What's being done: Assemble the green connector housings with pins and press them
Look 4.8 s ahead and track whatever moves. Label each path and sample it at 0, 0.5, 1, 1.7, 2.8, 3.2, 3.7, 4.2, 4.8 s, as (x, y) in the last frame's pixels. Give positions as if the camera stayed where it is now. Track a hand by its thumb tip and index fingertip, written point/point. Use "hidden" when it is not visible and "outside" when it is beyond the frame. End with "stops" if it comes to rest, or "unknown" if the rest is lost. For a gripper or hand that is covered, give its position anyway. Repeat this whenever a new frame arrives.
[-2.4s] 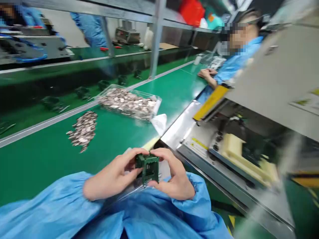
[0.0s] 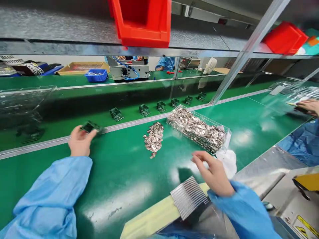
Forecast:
green connector housing: (92, 129) (88, 120) (95, 117) stops
green connector housing: (31, 133) (31, 133) (40, 128) (127, 168) (170, 190) (173, 194) (174, 198) (172, 200) (183, 188)
small metal contact: hidden hidden hidden (189, 170) (184, 197) hidden hidden hidden hidden
left hand: (101, 130)/(89, 124) (78, 119)/(63, 114) (50, 128)/(32, 125) (130, 187)/(122, 155) (178, 202)/(168, 179) (177, 207)/(173, 185) (173, 199)/(173, 186) (172, 198)/(171, 187) (191, 198)/(184, 182)
right hand: (194, 158)/(190, 158) (161, 126)/(162, 128) unknown

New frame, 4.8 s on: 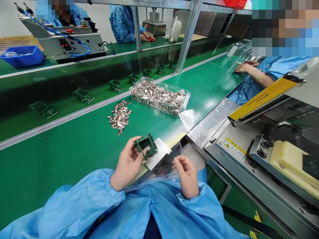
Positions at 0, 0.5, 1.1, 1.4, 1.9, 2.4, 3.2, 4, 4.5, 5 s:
green connector housing: hidden hidden (305, 158) (305, 158) (305, 158) (305, 158) outside (216, 157) (217, 151) (108, 131)
green connector housing: (147, 146) (164, 135) (163, 136) (165, 139) (167, 140) (164, 140) outside outside hidden hidden
left hand: (150, 150)/(146, 141) (166, 139)/(162, 130) (164, 137)/(161, 130) (163, 139)/(161, 131) (162, 141)/(163, 133) (162, 141)/(162, 132) outside (217, 164)/(220, 148) (221, 160)/(221, 145) unknown
right hand: (172, 159)/(171, 161) (168, 151)/(165, 160) (166, 161)/(167, 166) (173, 143)/(170, 143) (166, 139)/(166, 143) (171, 142)/(172, 137) outside outside unknown

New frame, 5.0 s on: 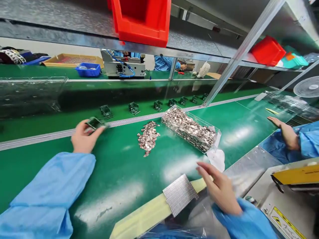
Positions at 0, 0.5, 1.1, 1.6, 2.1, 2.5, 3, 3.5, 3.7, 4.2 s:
green connector housing: (137, 152) (74, 115) (86, 113) stops
green connector housing: hidden outside outside (97, 158) (127, 167) (170, 190) (171, 196) (173, 200) (172, 200) (171, 202)
small metal contact: hidden (157, 131) (159, 134) (166, 155) (184, 193) (182, 200) hidden hidden hidden hidden
right hand: (199, 171)/(196, 166) (159, 132)/(158, 133) (157, 134)/(162, 136) (167, 155)/(168, 155) (188, 197)/(186, 199) (186, 202)/(185, 209) (176, 200)/(175, 205) (177, 200)/(175, 203) (177, 201)/(176, 203) (175, 202)/(179, 208)

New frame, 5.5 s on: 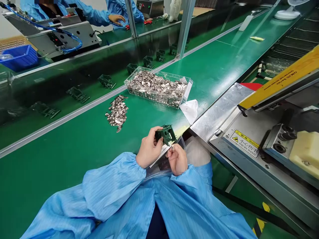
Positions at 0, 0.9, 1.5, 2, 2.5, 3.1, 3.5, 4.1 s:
green connector housing: (166, 135) (165, 136) (165, 136) (164, 135) (161, 138) (164, 141) (163, 142) outside
silver strip of pins: (159, 155) (154, 152) (154, 151) (154, 151) (151, 144) stops
left hand: (161, 140)/(163, 129) (162, 139)/(166, 130) (162, 138)/(165, 129) (161, 136)/(164, 128) (159, 141)/(159, 130) (159, 146)/(159, 134) (159, 147)/(158, 135) (304, 185)/outside
right hand: (175, 144)/(172, 152) (173, 148)/(169, 153) (170, 147)/(171, 156) (172, 149)/(170, 157) (171, 144)/(169, 143) (165, 142)/(163, 142) (164, 142)/(170, 138) outside

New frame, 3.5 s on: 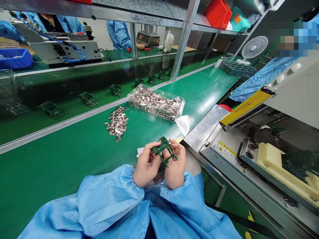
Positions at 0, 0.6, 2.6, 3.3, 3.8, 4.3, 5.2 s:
green connector housing: (300, 169) (300, 169) (121, 110) (24, 119) (34, 116) stops
green connector housing: (164, 150) outside hidden hidden hidden hidden hidden
green connector housing: hidden hidden hidden outside outside (60, 161) (105, 140)
left hand: (161, 155)/(160, 144) (263, 176)/(271, 157) (126, 118)/(118, 101) (29, 116)/outside outside (71, 161)/(54, 156) (115, 147)/(105, 137)
right hand: (166, 150)/(171, 146) outside (208, 170)/(203, 173) unknown

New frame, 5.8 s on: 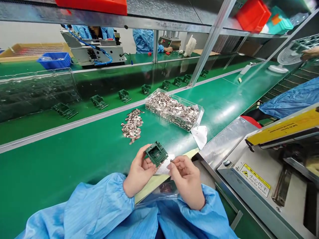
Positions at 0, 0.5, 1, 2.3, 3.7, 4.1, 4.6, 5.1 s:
green connector housing: (157, 154) (156, 157) (160, 164) (164, 164) (172, 157) (174, 163) (179, 169) (191, 180)
silver strip of pins: (165, 166) (165, 166) (165, 166) (165, 166) (171, 171) (154, 160) stops
left hand: (160, 165)/(152, 146) (157, 168)/(152, 150) (157, 171)/(157, 157) (165, 167)/(164, 156) (172, 160)/(172, 150) (173, 163)/(174, 155) (171, 169)/(178, 160) (183, 180)/(193, 168)
right hand: (171, 164)/(171, 163) (174, 162)/(172, 165) (165, 168)/(163, 167) (187, 172)/(181, 176) (185, 181)/(182, 183) (181, 171)/(179, 168) (179, 169)/(178, 173) (192, 191)/(201, 167)

